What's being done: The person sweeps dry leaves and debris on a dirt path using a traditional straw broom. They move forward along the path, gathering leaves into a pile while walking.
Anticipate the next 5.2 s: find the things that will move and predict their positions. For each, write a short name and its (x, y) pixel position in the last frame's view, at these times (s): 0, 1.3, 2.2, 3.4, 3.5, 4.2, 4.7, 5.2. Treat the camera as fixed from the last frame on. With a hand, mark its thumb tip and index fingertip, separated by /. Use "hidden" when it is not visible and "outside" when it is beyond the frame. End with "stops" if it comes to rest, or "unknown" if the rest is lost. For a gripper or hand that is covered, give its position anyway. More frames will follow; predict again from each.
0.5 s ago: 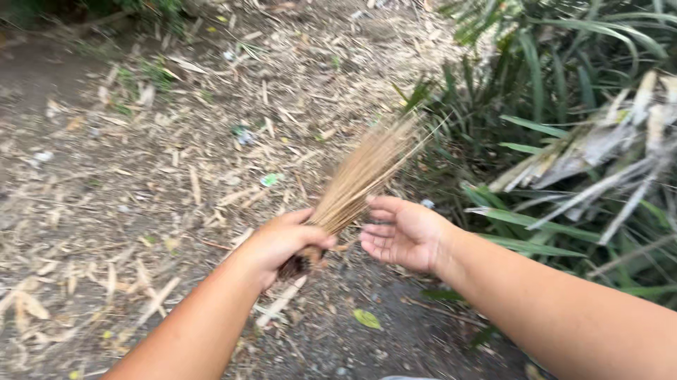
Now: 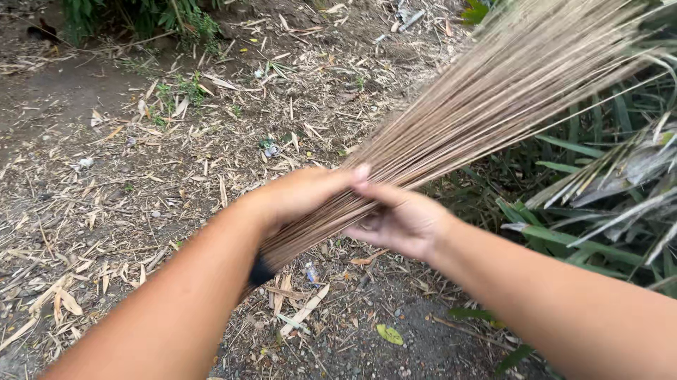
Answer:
straw broom: (434, 137) (374, 185) (392, 296) (312, 195) (335, 199) (322, 190) (431, 222) (351, 170)
left hand: (366, 174)/(359, 202) (309, 286)/(305, 251) (381, 283)/(378, 290) (330, 216)/(324, 216) (352, 223)/(343, 218) (334, 202)/(331, 205) (430, 221)/(429, 226) (374, 194)/(362, 191)
right hand: (361, 184)/(355, 179) (365, 194)/(360, 205) (458, 252)/(457, 261) (426, 207)/(423, 214) (422, 205)/(418, 212) (425, 189)/(422, 194) (440, 168)/(437, 173) (435, 162)/(433, 167)

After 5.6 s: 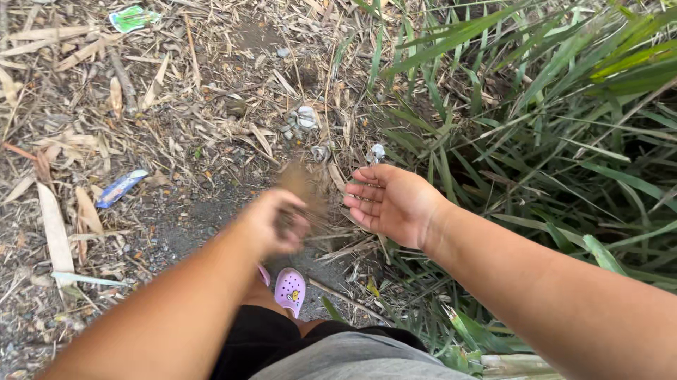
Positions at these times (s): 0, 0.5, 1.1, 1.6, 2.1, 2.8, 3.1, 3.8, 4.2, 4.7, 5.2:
straw broom: (296, 195) (156, 49) (60, 47) (210, 30) (302, 138) (307, 155) (175, 55) (24, 170) outside (39, 374) outside
left hand: (294, 201)/(288, 205) (185, 139)/(174, 117) (77, 72)/(75, 79) (236, 102)/(228, 87) (290, 138)/(283, 143) (305, 162)/(299, 167) (217, 123)/(199, 107) (80, 199)/(74, 202) outside (86, 307)/(89, 316) outside
right hand: (367, 172)/(358, 178) (300, 116)/(292, 123) (299, 102)/(290, 109) (317, 89)/(306, 93) (409, 123)/(399, 125) (382, 111)/(373, 115) (366, 108)/(357, 112) (250, 97)/(241, 104) (26, 172)/(26, 184) outside outside

